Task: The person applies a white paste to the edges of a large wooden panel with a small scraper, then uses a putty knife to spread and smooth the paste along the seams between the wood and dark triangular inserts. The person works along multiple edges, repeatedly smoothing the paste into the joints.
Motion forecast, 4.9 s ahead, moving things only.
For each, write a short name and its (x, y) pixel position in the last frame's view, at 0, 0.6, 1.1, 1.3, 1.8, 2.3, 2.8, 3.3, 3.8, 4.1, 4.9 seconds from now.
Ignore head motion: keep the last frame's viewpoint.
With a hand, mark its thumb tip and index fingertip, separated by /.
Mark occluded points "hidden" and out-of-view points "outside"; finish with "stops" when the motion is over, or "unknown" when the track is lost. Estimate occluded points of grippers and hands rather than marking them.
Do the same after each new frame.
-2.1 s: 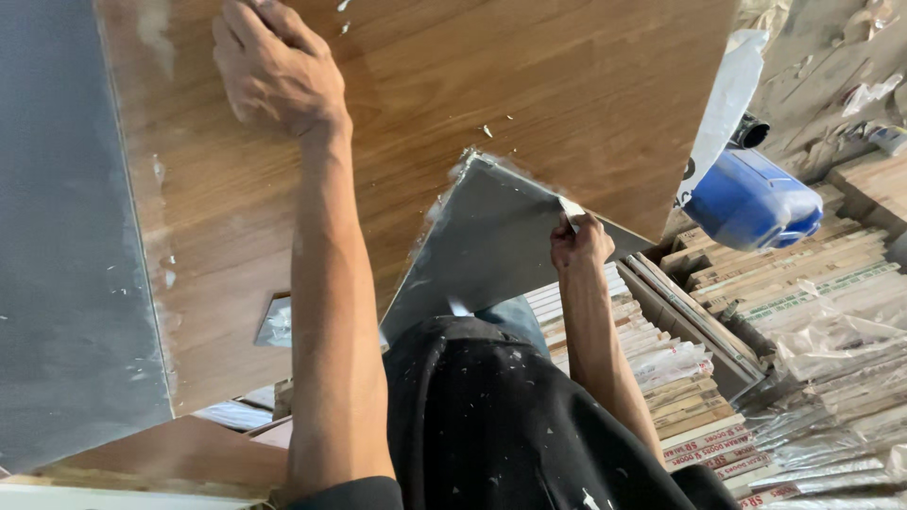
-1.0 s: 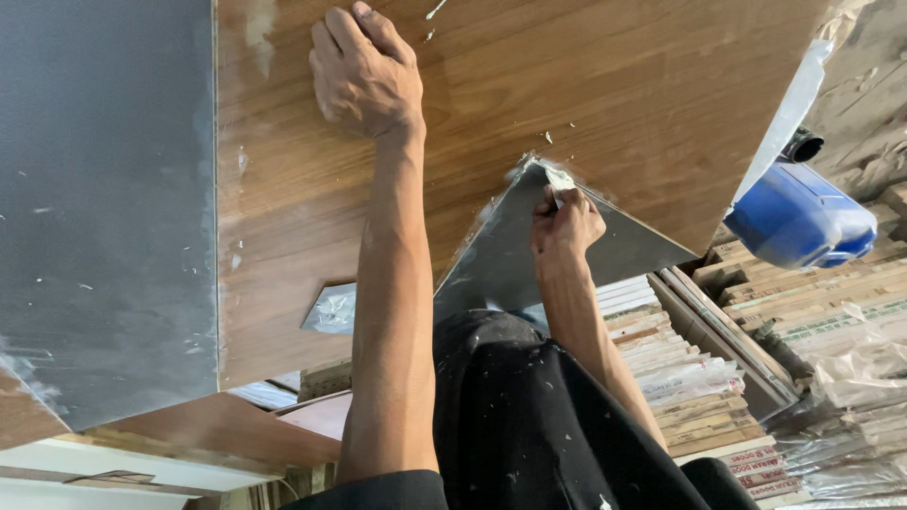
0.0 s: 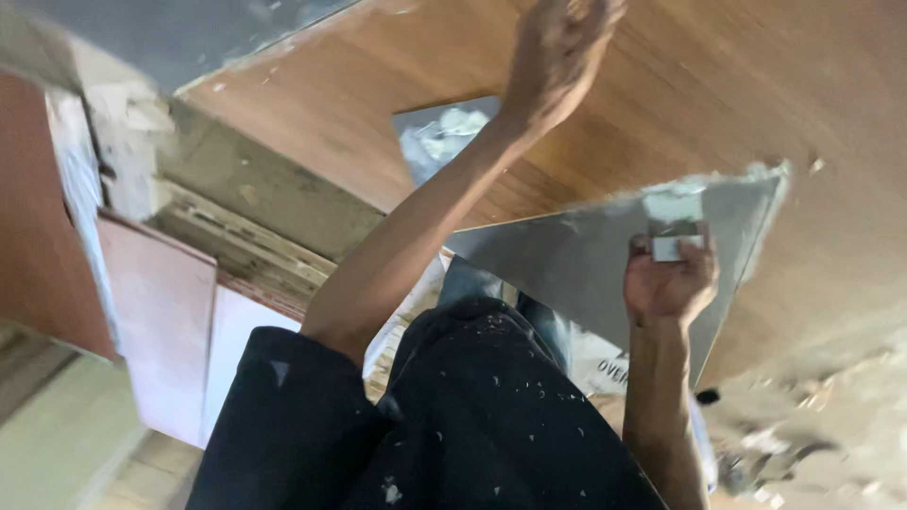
small metal putty scraper: (675, 227) (461, 175) (499, 246) (654, 262) (745, 270) (763, 223) (836, 188) (726, 188) (618, 210) (651, 213) (740, 222)
gray laminate putty palette: (446, 142) (490, 110) (475, 123) (460, 146) (447, 160) stops
right hand: (679, 239)/(694, 209) (479, 205)/(453, 180) (515, 261)/(508, 246) (663, 262)/(662, 251) (764, 264)/(766, 263) (777, 205)/(780, 201) (827, 182)/(827, 184) (713, 188)/(718, 181) (626, 187)/(628, 183) outside (739, 223)/(734, 218)

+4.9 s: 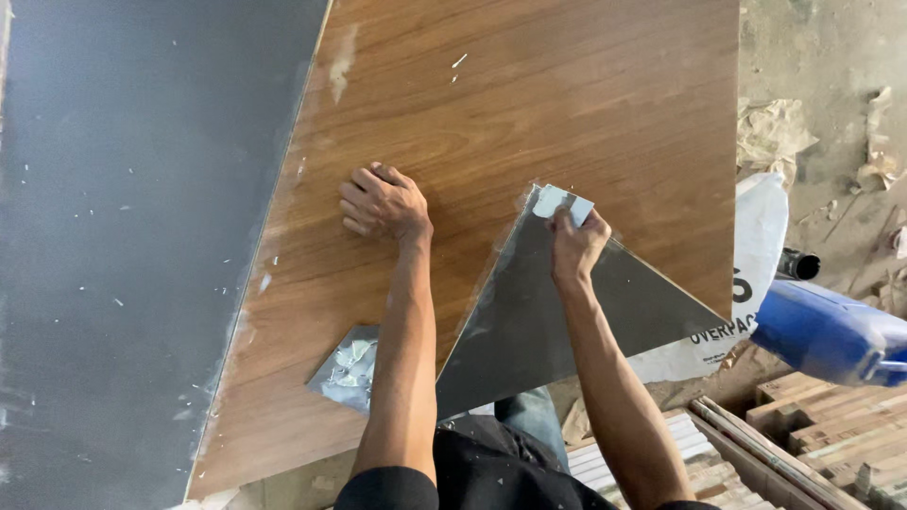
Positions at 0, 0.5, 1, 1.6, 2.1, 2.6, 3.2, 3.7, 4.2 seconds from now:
small metal putty scraper: (563, 205) (546, 205) (532, 223) (493, 351) (470, 321) (445, 338) (462, 296) (506, 195) (570, 144)
right hand: (562, 207)/(557, 206) (547, 205)/(552, 195) (533, 225)/(535, 212) (496, 349)/(496, 337) (479, 312)/(464, 315) (455, 330)/(443, 329) (471, 286)/(457, 292) (519, 181)/(503, 198) (567, 143)/(551, 142)

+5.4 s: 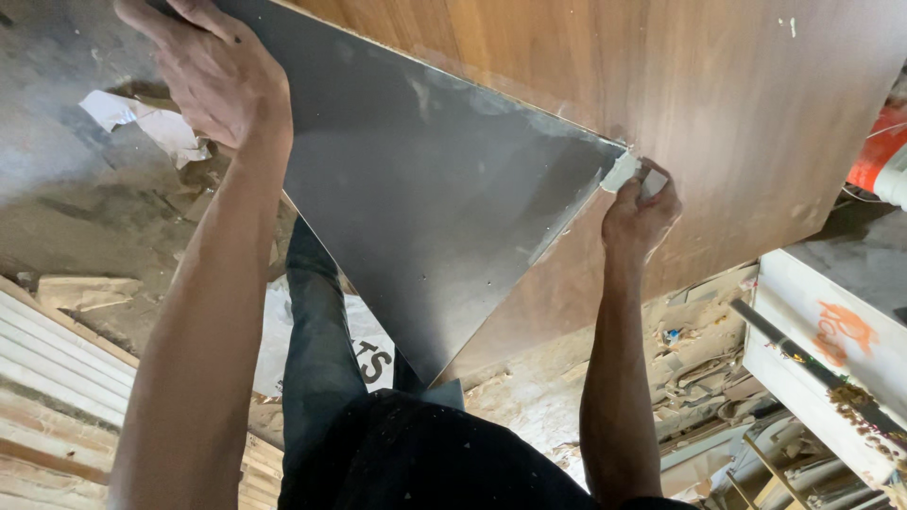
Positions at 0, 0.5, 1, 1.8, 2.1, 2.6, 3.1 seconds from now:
small metal putty scraper: (632, 174) (517, 294) (616, 223) (494, 319) (463, 315) (502, 406) (590, 443)
gray laminate putty palette: hidden hidden hidden outside (219, 140) (570, 417) (676, 452)
left hand: outside outside outside outside (267, 193)/(273, 179) (486, 396)/(485, 383) (608, 419)/(601, 403)
right hand: (635, 179)/(640, 161) (515, 305)/(523, 289) (613, 229)/(612, 226) (500, 315)/(498, 302) (476, 319)/(473, 296) (514, 407)/(520, 382) (603, 445)/(598, 431)

